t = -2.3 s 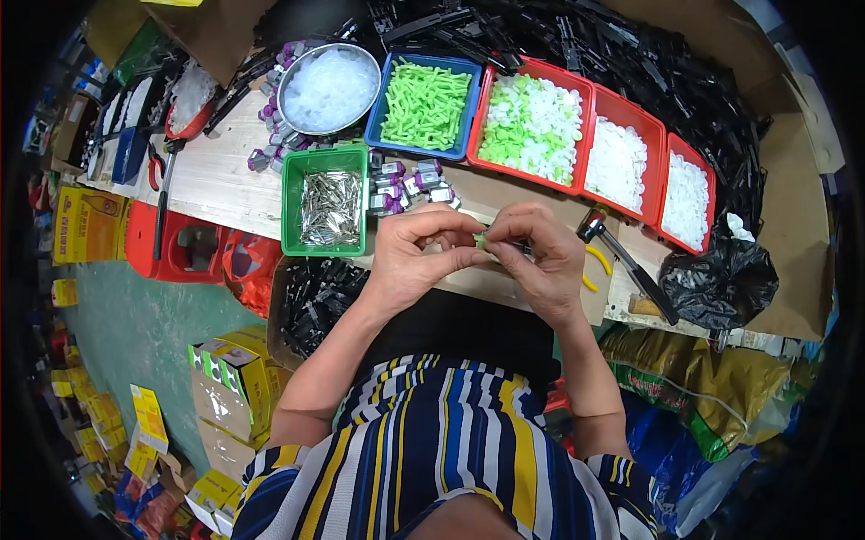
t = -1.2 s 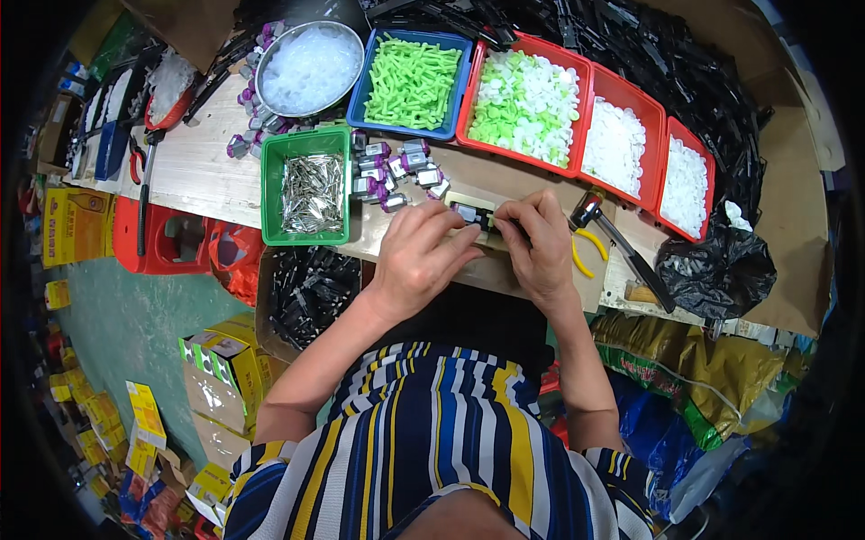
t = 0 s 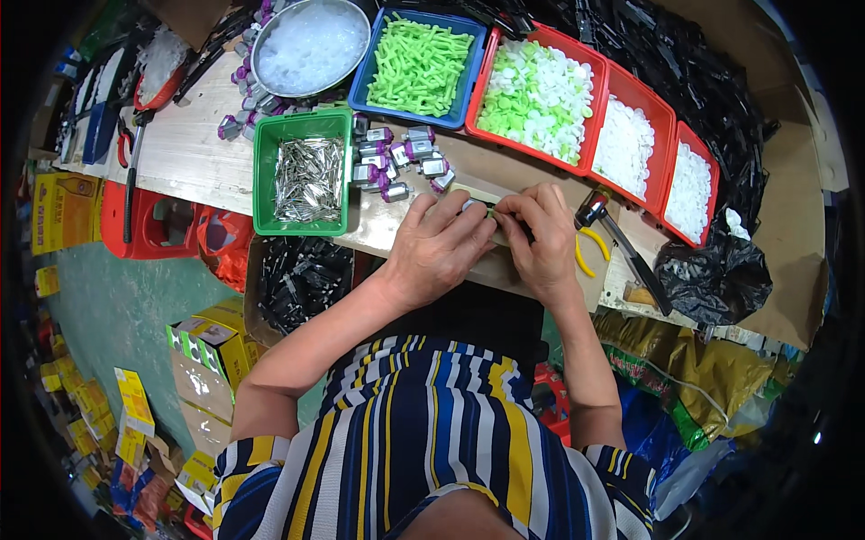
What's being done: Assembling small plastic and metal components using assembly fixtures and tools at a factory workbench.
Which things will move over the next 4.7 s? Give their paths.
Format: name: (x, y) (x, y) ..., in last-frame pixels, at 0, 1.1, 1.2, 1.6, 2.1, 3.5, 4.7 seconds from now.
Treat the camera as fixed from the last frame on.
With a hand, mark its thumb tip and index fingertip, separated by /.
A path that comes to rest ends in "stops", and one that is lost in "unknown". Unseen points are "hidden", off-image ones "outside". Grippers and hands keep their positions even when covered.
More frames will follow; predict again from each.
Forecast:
white plastic gear: hidden hidden hidden (608, 163) (500, 211) (499, 230) (502, 247)
small metal axle pin: hidden hidden hidden hidden (482, 224) (490, 228) (499, 241)
left hand: (479, 247)/(490, 223) (317, 173)/(311, 160) (317, 172)/(312, 160) (311, 164)/(303, 160) (477, 228)/(475, 232) (485, 229)/(481, 236) (482, 247)/(501, 223)
right hand: (505, 213)/(507, 205) (605, 148)/(608, 144) (612, 146)/(616, 141) (608, 162)/(608, 162) (508, 214)/(512, 209) (508, 225)/(513, 218) (505, 254)/(508, 242)

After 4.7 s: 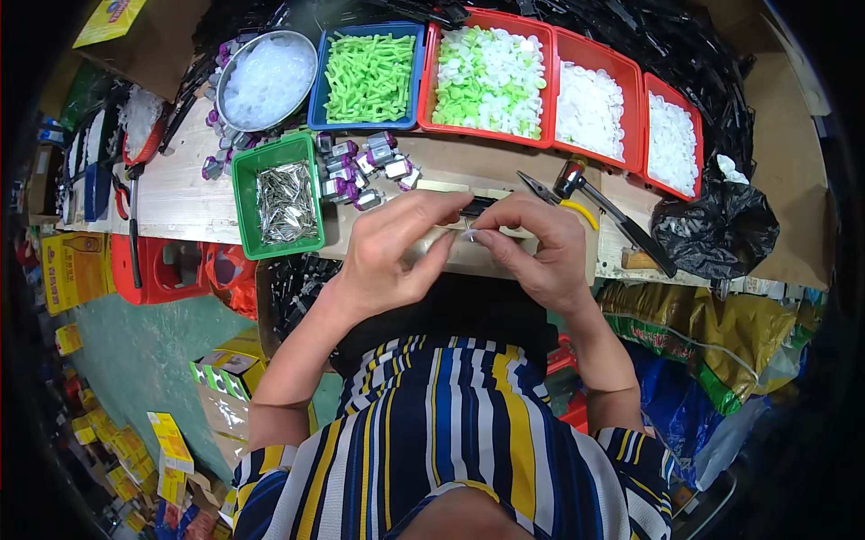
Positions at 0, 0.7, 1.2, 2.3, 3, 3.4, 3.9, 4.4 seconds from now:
white plastic gear: (469, 234) (475, 212) (469, 210) stops
white plastic gear: hidden hidden hidden hidden hidden hidden (647, 141) (554, 157)
small metal axle pin: (468, 228) (474, 212) (470, 210) hidden hidden hidden hidden hidden
left hand: (453, 237)/(464, 210) (458, 242)/(454, 196) (461, 250)/(467, 219) (451, 245)/(462, 219) (297, 199)/(289, 183) (300, 192)/(291, 191) (294, 195)/(287, 192) (289, 192)/(284, 186)
right hand: (477, 240)/(478, 228) (489, 218)/(487, 209) (484, 216)/(482, 206) (576, 169)/(576, 155) (653, 145)/(659, 143) (656, 141)/(660, 140) (650, 149)/(650, 146) (563, 167)/(564, 161)

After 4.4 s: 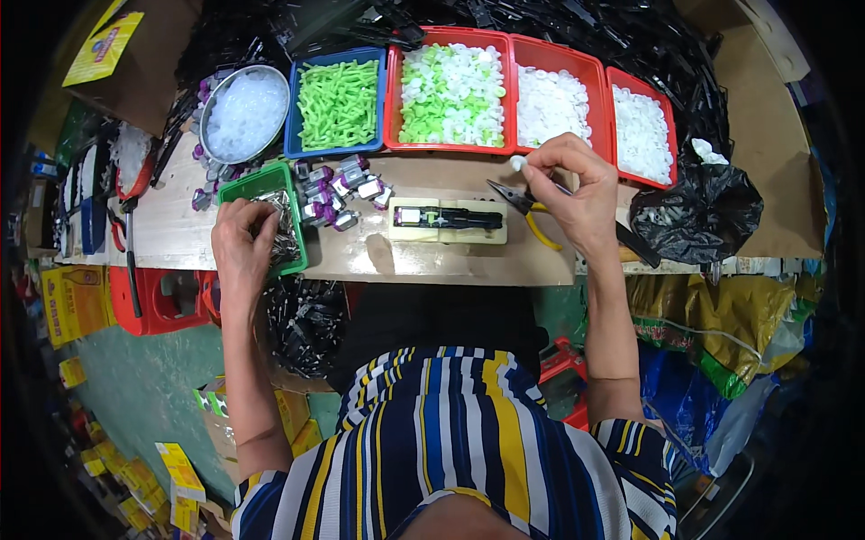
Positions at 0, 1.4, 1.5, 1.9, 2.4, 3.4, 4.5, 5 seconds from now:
white plastic gear: (518, 162) (422, 233) (419, 233) (423, 239) (431, 248) (437, 245) (452, 224) (451, 222)
small metal axle pin: hidden (418, 236) (416, 237) (415, 242) (427, 248) (435, 244) (451, 224) (450, 222)
left hand: (273, 218)/(268, 213) (412, 239)/(412, 233) (409, 238)/(408, 232) (407, 245)/(393, 233) (418, 255)/(412, 228) (442, 260)/(430, 217) (449, 259)/(450, 232) (449, 258)/(452, 229)
right hand: (527, 171)/(528, 165) (437, 238)/(428, 230) (434, 241)/(426, 233) (428, 236)/(421, 234) (436, 248)/(433, 243) (448, 252)/(448, 242) (469, 226)/(465, 216) (473, 221)/(462, 209)

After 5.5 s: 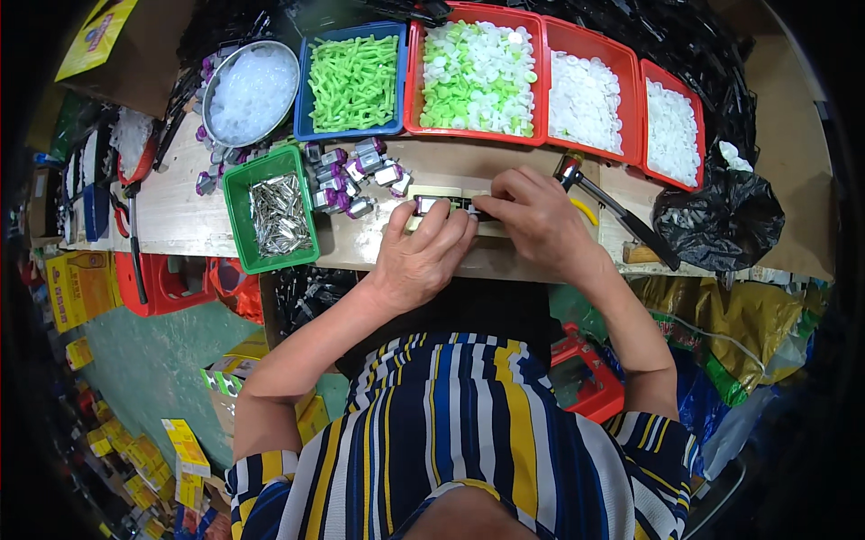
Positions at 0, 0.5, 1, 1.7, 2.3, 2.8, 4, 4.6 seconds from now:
green plastic plunger rod: hidden hidden hidden hidden hidden (337, 70) (387, 153) (436, 179)
metal coil spring: hidden hidden hidden hidden (691, 218) (648, 204) (475, 174) (475, 188)
left hand: (460, 241)/(470, 220) (448, 244)/(464, 221) (452, 240)/(463, 220) (452, 233)/(460, 204) (376, 85)/(374, 84) (347, 67)/(345, 67) (361, 162)/(359, 145) (417, 185)/(420, 173)
right hand: (506, 216)/(485, 199) (494, 229)/(482, 212) (524, 218)/(514, 200) (691, 224)/(693, 215) (706, 219)/(700, 212) (664, 196)/(652, 190) (489, 190)/(482, 163) (491, 207)/(490, 181)

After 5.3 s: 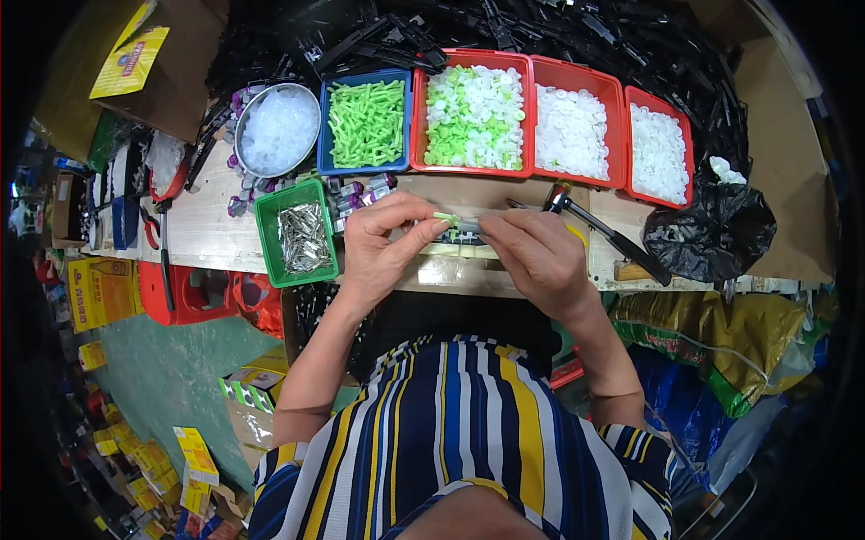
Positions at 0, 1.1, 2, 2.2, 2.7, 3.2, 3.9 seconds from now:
green plastic plunger rod: (447, 219) (469, 222) (471, 228) stops
metal coil spring: (469, 225) (488, 231) (492, 236) (495, 237) (511, 239) (500, 237) (499, 238)
left hand: (444, 228)/(441, 216) (462, 229)/(458, 222) (468, 237)/(466, 226) (468, 234)/(465, 225) (462, 254)/(458, 231) (469, 262)/(470, 243) (467, 262)/(470, 244)
right hand: (490, 238)/(485, 220) (496, 256)/(499, 225) (504, 262)/(506, 231) (506, 263)/(509, 231) (529, 257)/(530, 232) (514, 257)/(515, 236) (518, 255)/(519, 234)

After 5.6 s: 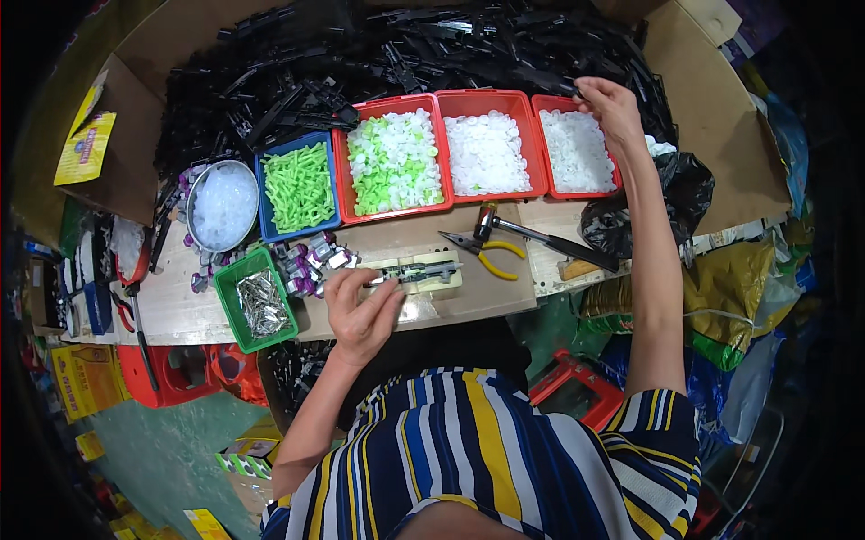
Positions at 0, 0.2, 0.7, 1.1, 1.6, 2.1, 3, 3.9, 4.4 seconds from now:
small hammer with black handle: (547, 240) (547, 240) (547, 240) (547, 240) (547, 240) (547, 240) (516, 249) (475, 278) (444, 273)
black plastic housing cover: (578, 92) (503, 133) (411, 255) (422, 259) (406, 269) (404, 271) (421, 268) (408, 266) (397, 271)
left hand: (396, 292)/(393, 280) (383, 275)/(374, 251) (370, 247)/(379, 249) (346, 266)/(339, 246) (338, 274)/(334, 262) (361, 281)/(355, 267) (417, 291)/(412, 270) (419, 299)/(417, 272) (428, 301)/(429, 282)
right hand: (575, 80)/(571, 81) (552, 143)/(543, 135) (445, 266)/(438, 236) (448, 269)/(443, 245) (437, 276)/(430, 254) (435, 278)/(427, 256) (529, 260)/(518, 236) (495, 287)/(472, 257) (465, 276)/(438, 247)

